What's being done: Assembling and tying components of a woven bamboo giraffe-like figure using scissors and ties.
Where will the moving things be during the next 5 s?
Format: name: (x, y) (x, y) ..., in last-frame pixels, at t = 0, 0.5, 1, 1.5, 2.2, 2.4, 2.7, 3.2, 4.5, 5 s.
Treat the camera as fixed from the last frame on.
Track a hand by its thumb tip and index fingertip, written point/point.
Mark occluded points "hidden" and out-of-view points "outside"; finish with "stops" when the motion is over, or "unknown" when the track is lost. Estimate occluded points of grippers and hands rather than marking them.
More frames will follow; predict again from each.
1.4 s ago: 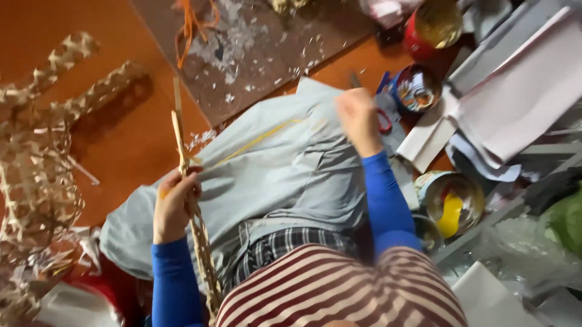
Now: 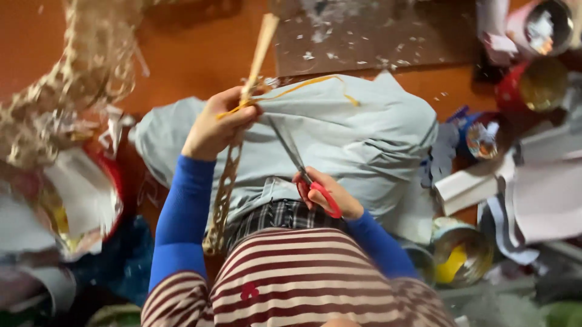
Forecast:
red-handled scissors: (307, 178) (293, 172) (301, 169) (316, 154) (332, 155) (425, 158) (444, 148) (453, 171) hidden hidden
woven bamboo leg tube: (231, 163) (233, 167) (241, 161) (260, 151) (265, 160) (262, 163) (270, 166) (275, 170) (386, 68) (296, 77)
woven bamboo giraffe body: (91, 59) (91, 59) (91, 59) (91, 59) (91, 59) (91, 59) (91, 59) (91, 59) (89, 106) (67, 49)
left hand: (254, 110)/(263, 92) (266, 121)/(268, 100) (267, 113)/(268, 90) (286, 106)/(286, 83) (294, 119)/(293, 92) (290, 119)/(290, 95) (302, 126)/(304, 113) (309, 132)/(313, 126) (119, 115)/(129, 108) (89, 64)/(47, 61)
right hand: (311, 196)/(292, 184) (301, 181)/(286, 180) (319, 159)/(294, 175) (331, 142)/(299, 160) (336, 139)/(314, 148) (433, 136)/(418, 129) (438, 150)/(450, 143) (314, 158)/(316, 137) (570, 23)/(550, 16) (286, 51)/(283, 34)

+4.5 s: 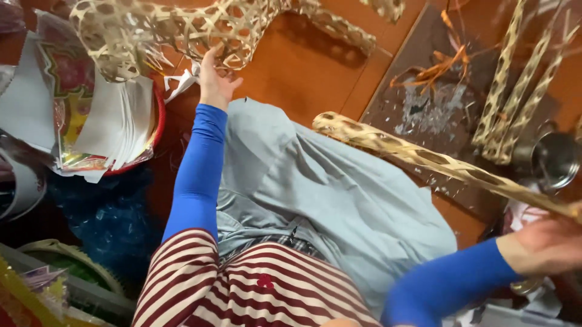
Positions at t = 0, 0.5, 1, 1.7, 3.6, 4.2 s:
woven bamboo leg tube: (446, 165) (411, 132) (336, 42) (341, 74) hidden (327, 77)
woven bamboo giraffe body: (205, 27) outside outside outside outside outside
left hand: (212, 48)/(220, 48) (246, 2)/outside (271, 15)/outside (301, 26)/outside (288, 18)/(287, 16) (308, 19)/(293, 5)
right hand: outside (422, 110)/(425, 96) (334, 49)/(336, 31) (339, 82)/(348, 69) unknown

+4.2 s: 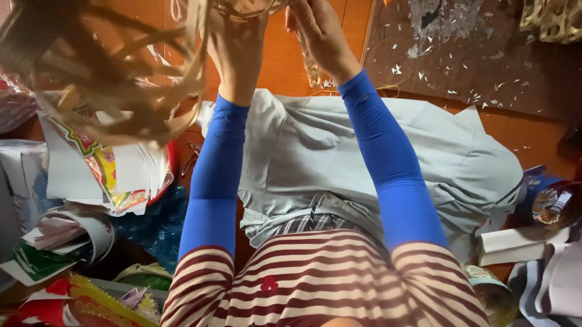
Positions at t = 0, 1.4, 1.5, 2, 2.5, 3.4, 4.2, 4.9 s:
woven bamboo leg tube: (309, 59) (347, 129) (345, 128) (351, 127) (353, 130) (350, 130) stops
woven bamboo giraffe body: (127, 59) (385, 16) (381, 20) (371, 33) (386, 26) (382, 22) (387, 15) (384, 18)
yellow tie strip: (382, 88) (382, 88) (382, 88) (398, 81) (384, 88) (355, 70) (326, 57) (321, 55)
left hand: (263, 5)/outside (308, 36)/(296, 36) (321, 37)/(312, 43) (340, 52)/(329, 53) (341, 52)/(328, 54) (335, 54)/(326, 53) (318, 65)/(318, 50) (314, 58)/(311, 56)
right hand: outside/(291, 16) (334, 64)/(331, 67) (334, 65)/(332, 64) (410, 78)/(414, 70) (395, 89)/(396, 84) (362, 72)/(365, 71) (333, 58)/(330, 59) (332, 61)/(328, 59)

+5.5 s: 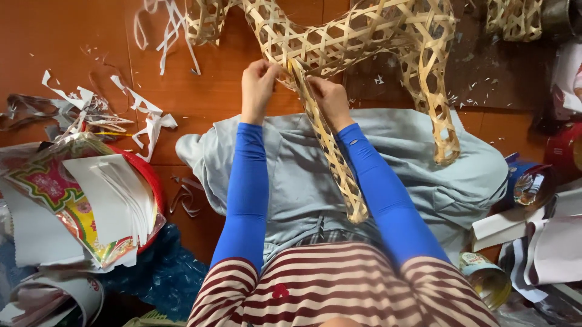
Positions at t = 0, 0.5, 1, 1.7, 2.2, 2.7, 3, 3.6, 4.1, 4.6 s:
woven bamboo giraffe body: (346, 41) (353, 38) (353, 37) (354, 32) (349, 36) (348, 33) (343, 32) stops
yellow tie strip: (284, 74) (300, 69) (304, 70) (304, 57) (287, 92) (272, 81) (275, 81) (283, 67) (329, 47) (308, 54)
left hand: (279, 66)/(278, 73) (304, 68)/(301, 68) (303, 69)/(302, 68) (304, 59)/(302, 56) (292, 65)/(287, 68) (292, 51)/(292, 62) (291, 53)/(294, 60) (292, 53)/(292, 61) (300, 69)/(301, 62) (294, 65)/(297, 61)
right hand: (310, 86)/(308, 77) (300, 59)/(306, 65) (309, 66)/(304, 61) (312, 60)/(301, 46) (310, 65)/(313, 65) (309, 54)/(307, 62) (303, 53)/(302, 61) (298, 66)/(299, 62) (299, 72)/(302, 72) (308, 64)/(303, 57)

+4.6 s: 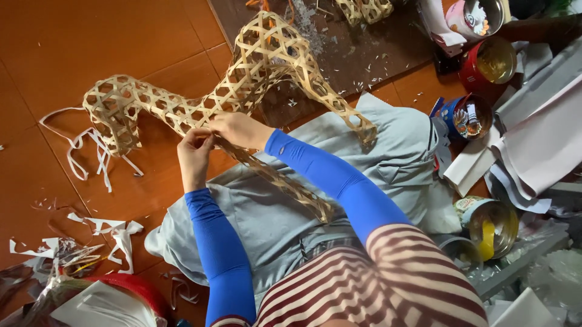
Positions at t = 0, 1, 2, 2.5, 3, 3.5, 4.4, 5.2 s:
red-handled scissors: (436, 163) (436, 163) (436, 163) (436, 163) (419, 153) (420, 153) hidden hidden
woven bamboo leg tube: (275, 178) (274, 177) (287, 197) (268, 177) stops
yellow tie strip: (209, 125) (205, 133) (218, 152) (175, 127) (167, 140) stops
left hand: (211, 136)/(211, 132) (210, 135)/(201, 130) (213, 139)/(210, 131) (194, 134)/(197, 135) (195, 137)/(196, 138) stops
right hand: (215, 132)/(207, 129) (214, 135)/(211, 133) (223, 155)/(229, 155) (435, 128)/(439, 129) (409, 160)/(415, 155) (416, 157)/(417, 155) stops

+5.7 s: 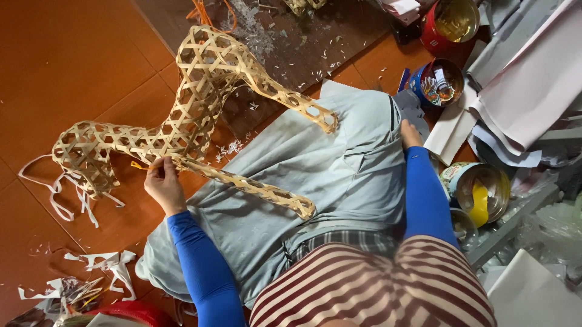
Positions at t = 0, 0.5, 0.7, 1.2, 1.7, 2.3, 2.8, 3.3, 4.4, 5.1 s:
red-handled scissors: hidden (404, 127) (405, 126) (417, 56) (207, 158) (221, 160) (230, 153) (214, 207) stops
woven bamboo leg tube: (244, 184) (244, 184) (244, 184) (244, 184) (244, 184) (244, 184) (244, 184) (244, 184) (141, 147) (133, 186)
woven bamboo giraffe body: (189, 114) (189, 114) (189, 114) (189, 114) (189, 114) (189, 114) (189, 114) (189, 114) (112, 87) (122, 78)
yellow tie strip: (139, 165) (140, 163) (139, 162) (137, 155) (117, 175) (89, 186) (217, 163) (213, 158) (219, 173) (102, 174)
left hand: (167, 156)/(169, 157) (167, 155)/(170, 157) (165, 155)/(168, 157) (155, 156)/(158, 156) (133, 167)/(137, 162) (108, 189)/(118, 186) (209, 167)/(220, 171) (206, 174)/(217, 183) (28, 156)/(15, 155) (68, 158)/(17, 168)
right hand: (405, 130)/(404, 124) (404, 129)/(406, 126) (401, 132)/(410, 125) (410, 75)/(422, 55) (245, 160)/(240, 133) (249, 160)/(260, 145) (264, 153)/(264, 145) (217, 135)/(218, 139) (227, 165)/(228, 163) (113, 163)/(106, 162)

